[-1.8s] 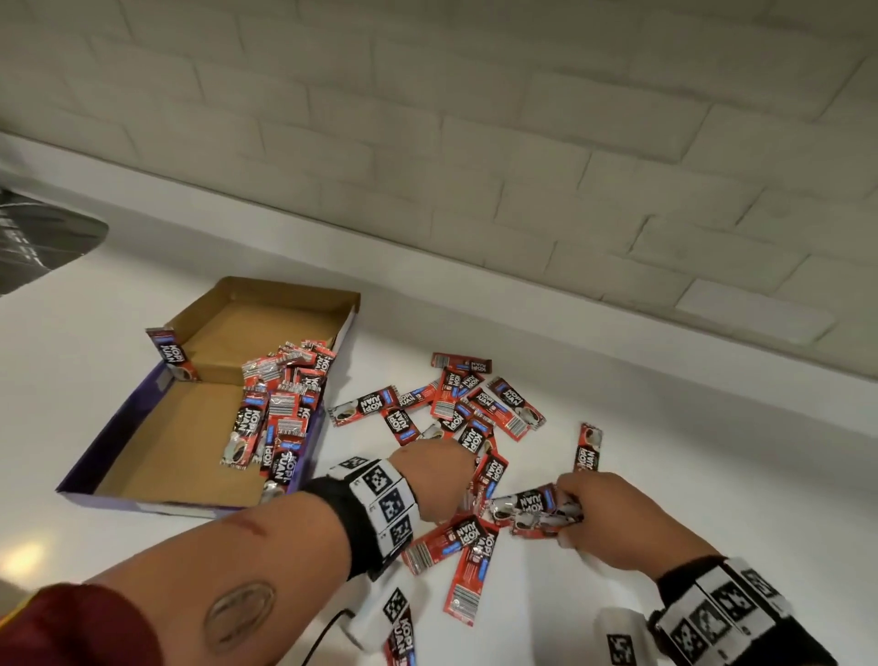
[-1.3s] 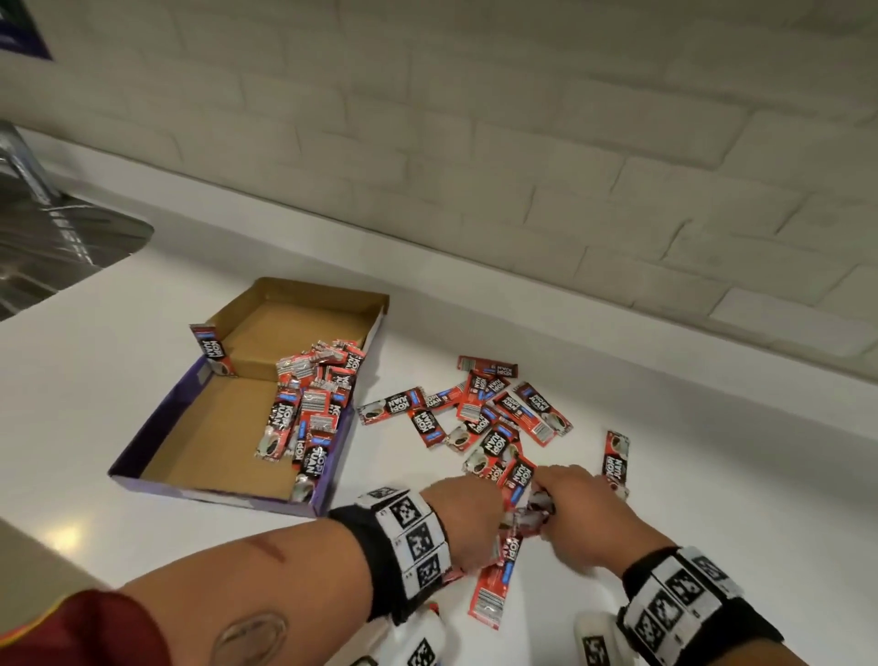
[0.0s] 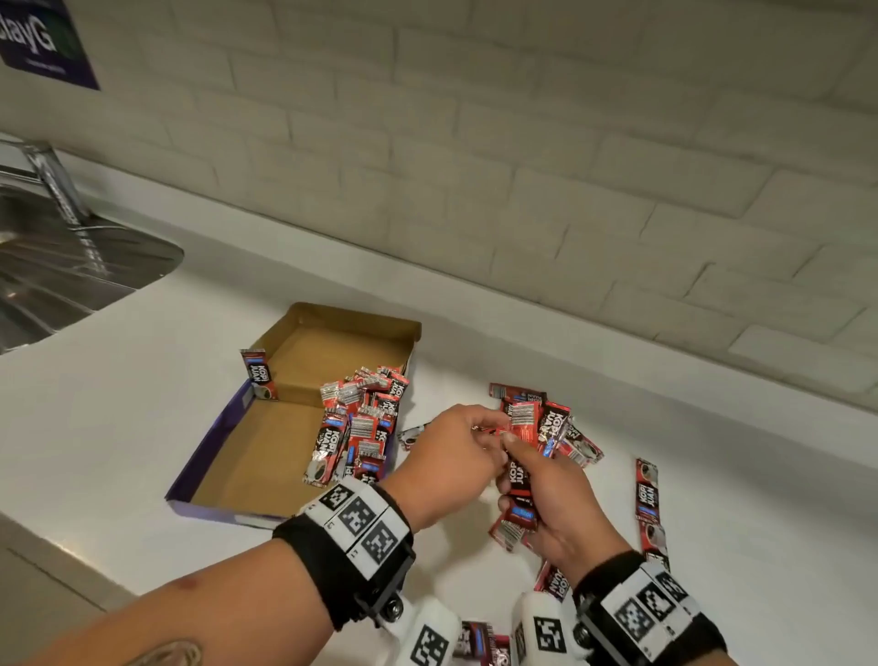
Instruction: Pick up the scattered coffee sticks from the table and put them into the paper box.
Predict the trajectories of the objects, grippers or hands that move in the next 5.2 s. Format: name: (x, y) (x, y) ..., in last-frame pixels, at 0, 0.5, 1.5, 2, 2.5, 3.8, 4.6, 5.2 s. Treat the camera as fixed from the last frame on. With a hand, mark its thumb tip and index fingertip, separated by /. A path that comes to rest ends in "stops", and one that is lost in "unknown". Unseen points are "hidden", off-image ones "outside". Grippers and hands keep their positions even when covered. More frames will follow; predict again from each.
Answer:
bunch of red coffee sticks: (530, 450) (494, 407) (346, 427) (333, 458) (351, 445) (358, 447) (355, 439) (363, 445)
pile of red coffee sticks: (359, 416) (359, 416) (359, 416) (359, 416) (359, 416) (357, 397) (366, 394) (374, 394)
left hand: (503, 450)/(510, 421) (488, 390)/(519, 401) (358, 452)/(361, 440) (333, 490)/(328, 478) (353, 461)/(351, 446) (264, 478)/(269, 468) (364, 438)/(354, 384) (368, 464)/(365, 388)
right hand: (504, 437)/(495, 445) (469, 402)/(486, 379) (402, 407)/(407, 413) (356, 497)/(373, 437) (365, 464)/(371, 437) (356, 451)/(379, 417) (350, 447)/(385, 420) (388, 455)/(401, 408)

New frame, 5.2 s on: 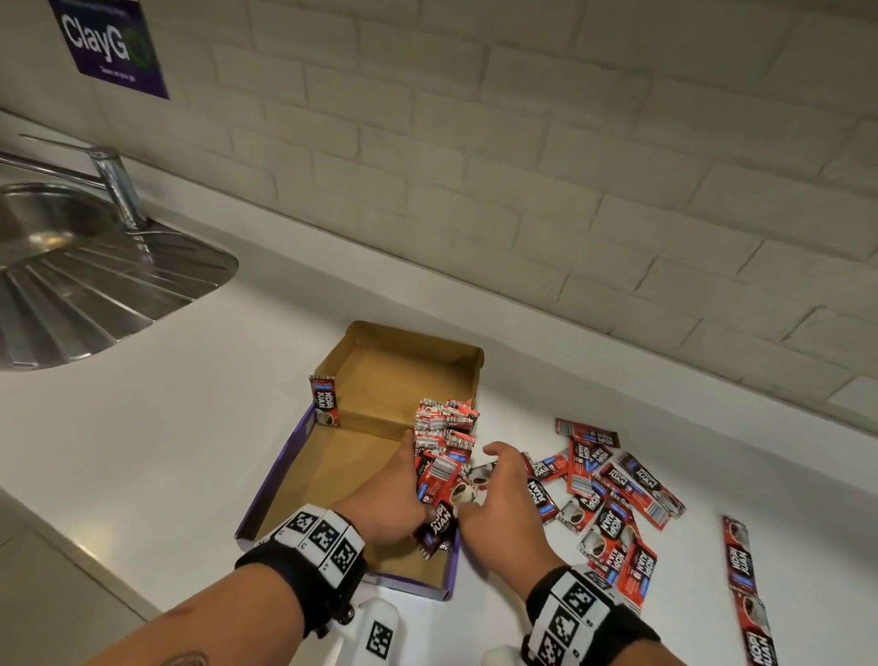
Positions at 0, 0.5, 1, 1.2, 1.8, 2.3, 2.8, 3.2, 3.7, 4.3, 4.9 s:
bunch of red coffee sticks: (440, 492) (438, 496) (432, 509) (430, 514) (439, 523) stops
bunch of red coffee sticks: hidden hidden hidden hidden hidden hidden hidden hidden (599, 566) (642, 599) (701, 563)
red coffee stick: (755, 632) (755, 632) (755, 632) (755, 632) (755, 632) (782, 656) (813, 572) (757, 573) (715, 647) outside (807, 618)
left hand: (442, 509)/(436, 424) (458, 533)/(437, 420) (453, 535)/(435, 433) (451, 518)/(413, 426) (518, 451)/(516, 438) (528, 499)/(515, 479) (610, 502)/(603, 503) (586, 528)/(573, 496) (581, 548)/(579, 528) (639, 581)/(621, 568) (731, 574)/(709, 527)
right hand: (462, 501)/(477, 450) (459, 491)/(475, 453) (455, 504)/(470, 463) (457, 502)/(474, 466) (696, 569)/(690, 559) (747, 630)/outside (774, 554)/(797, 570) (726, 561)/(749, 556) outside/(700, 650) outside (751, 570)/(726, 564)

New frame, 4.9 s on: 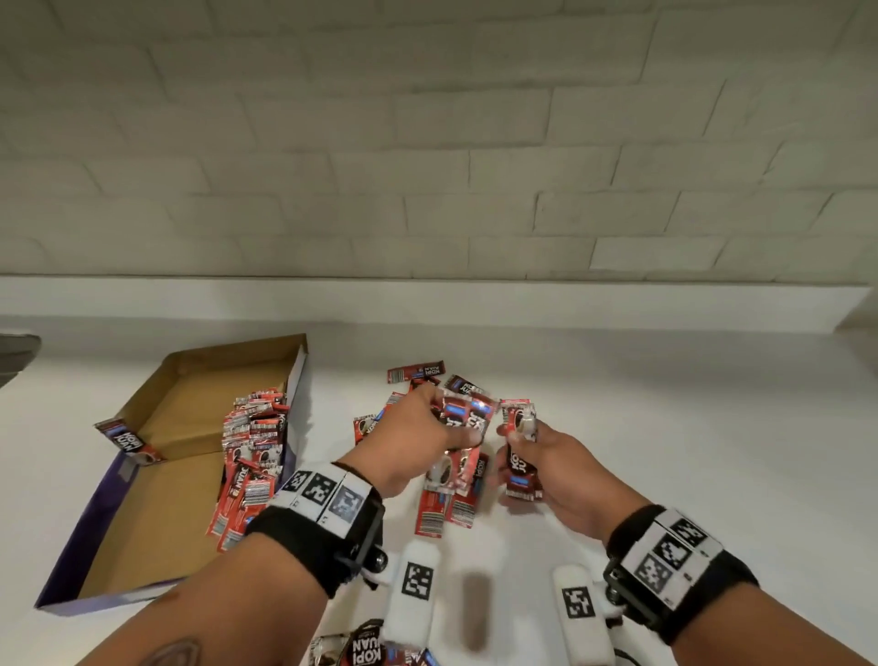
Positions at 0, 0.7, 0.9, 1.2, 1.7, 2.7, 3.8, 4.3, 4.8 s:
bunch of red coffee sticks: (460, 442) (470, 480) (445, 484) (408, 476) (350, 460) (249, 518) (238, 521) stops
left hand: (480, 440)/(463, 410) (490, 490)/(468, 415) (436, 460)/(433, 430) (394, 456)/(388, 450) (347, 486)/(349, 450) (246, 518)/(239, 491) (218, 520)/(227, 488) (194, 471)/(202, 461) (204, 415)/(236, 424)
right hand: (509, 430)/(497, 434) (438, 485)/(433, 488) (416, 503)/(410, 504) (392, 539)/(371, 516) (340, 524)/(328, 503) (462, 466)/(461, 462) (475, 481)/(472, 476) stops

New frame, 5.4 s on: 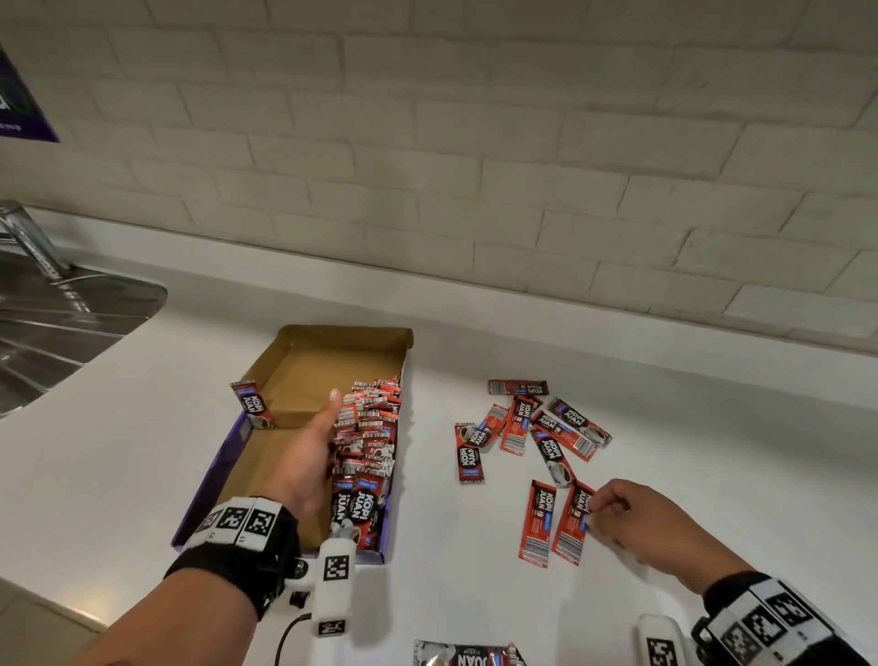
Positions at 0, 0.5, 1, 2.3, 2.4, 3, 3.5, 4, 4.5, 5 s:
bunch of red coffee sticks: hidden hidden hidden hidden hidden hidden hidden (547, 437) (572, 439) (523, 461)
left hand: (343, 393)/(376, 416) (374, 391)/(392, 417) (325, 385)/(338, 407) (324, 386)/(346, 410) (325, 385)/(334, 405) (462, 624)/(464, 606) (509, 418)/(503, 419) (494, 414)/(480, 410) (489, 456)/(478, 455) (527, 435)/(527, 425)
right hand: (591, 518)/(594, 515) (592, 518)/(596, 515) (593, 518)/(597, 516) (595, 517)/(597, 515) (594, 516)/(596, 513) (584, 510)/(595, 515) (524, 514)/(549, 517) (545, 443)/(564, 441) (573, 461)/(565, 449) (525, 467)/(525, 448)

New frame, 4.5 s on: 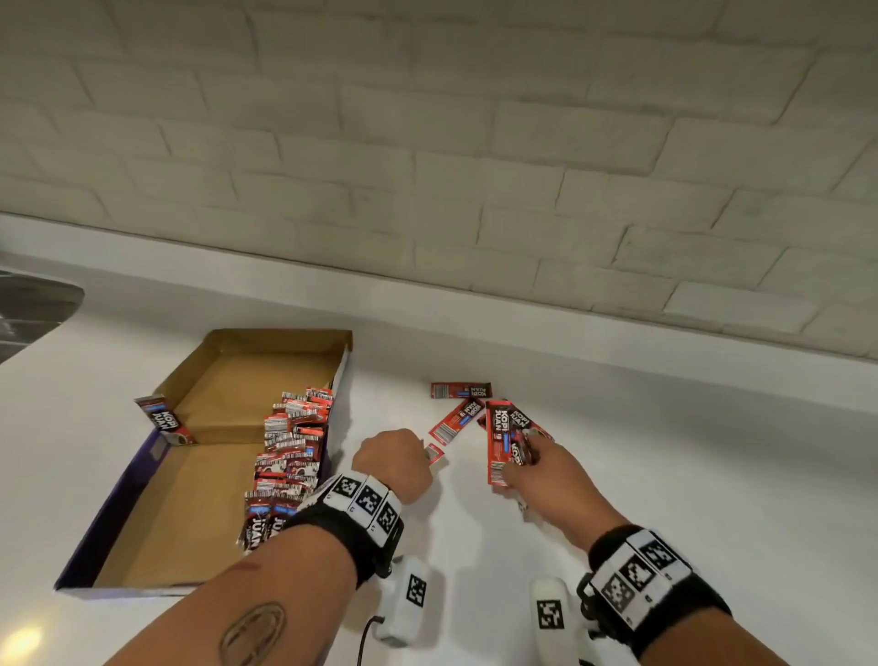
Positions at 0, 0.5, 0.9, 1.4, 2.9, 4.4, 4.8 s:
bunch of red coffee sticks: (505, 446) (450, 473) (422, 474) (388, 499) (346, 519) (256, 508) (254, 516)
left hand: (424, 465)/(414, 465) (453, 447)/(456, 435) (432, 449)/(448, 474) (389, 452)/(395, 424) (327, 535)/(367, 460) (232, 523)/(230, 501) (248, 536)/(244, 479)
right hand: (506, 470)/(498, 457) (450, 482)/(451, 461) (400, 522)/(381, 478) (374, 541)/(367, 516) (310, 571)/(308, 548) (261, 522)/(297, 460) (266, 529)/(308, 454)

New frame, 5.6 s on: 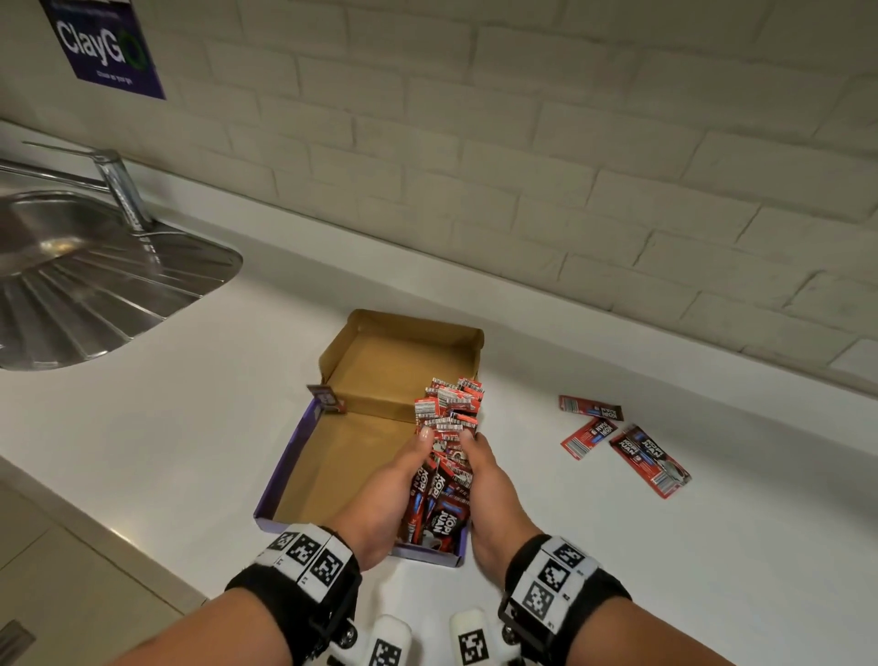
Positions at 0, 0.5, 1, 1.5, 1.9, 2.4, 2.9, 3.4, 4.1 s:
bunch of red coffee sticks: (436, 497) (436, 497) (438, 498) (428, 497) (431, 498) (431, 498) (427, 501) (417, 502) (402, 495)
left hand: (432, 434)/(460, 439) (423, 402)/(461, 426) (441, 403)/(477, 429) (422, 388)/(442, 413) (437, 379)/(451, 411) (443, 388)/(463, 422) (428, 386)/(441, 415) (381, 490)/(396, 477) (397, 480)/(396, 465)
right hand: (458, 435)/(442, 436) (468, 414)/(449, 414) (469, 413)/(454, 405) (472, 437)/(483, 409) (440, 524)/(458, 436) (438, 516)/(455, 438) (468, 462)/(495, 407) (481, 457)/(501, 417) (410, 489)/(405, 402)

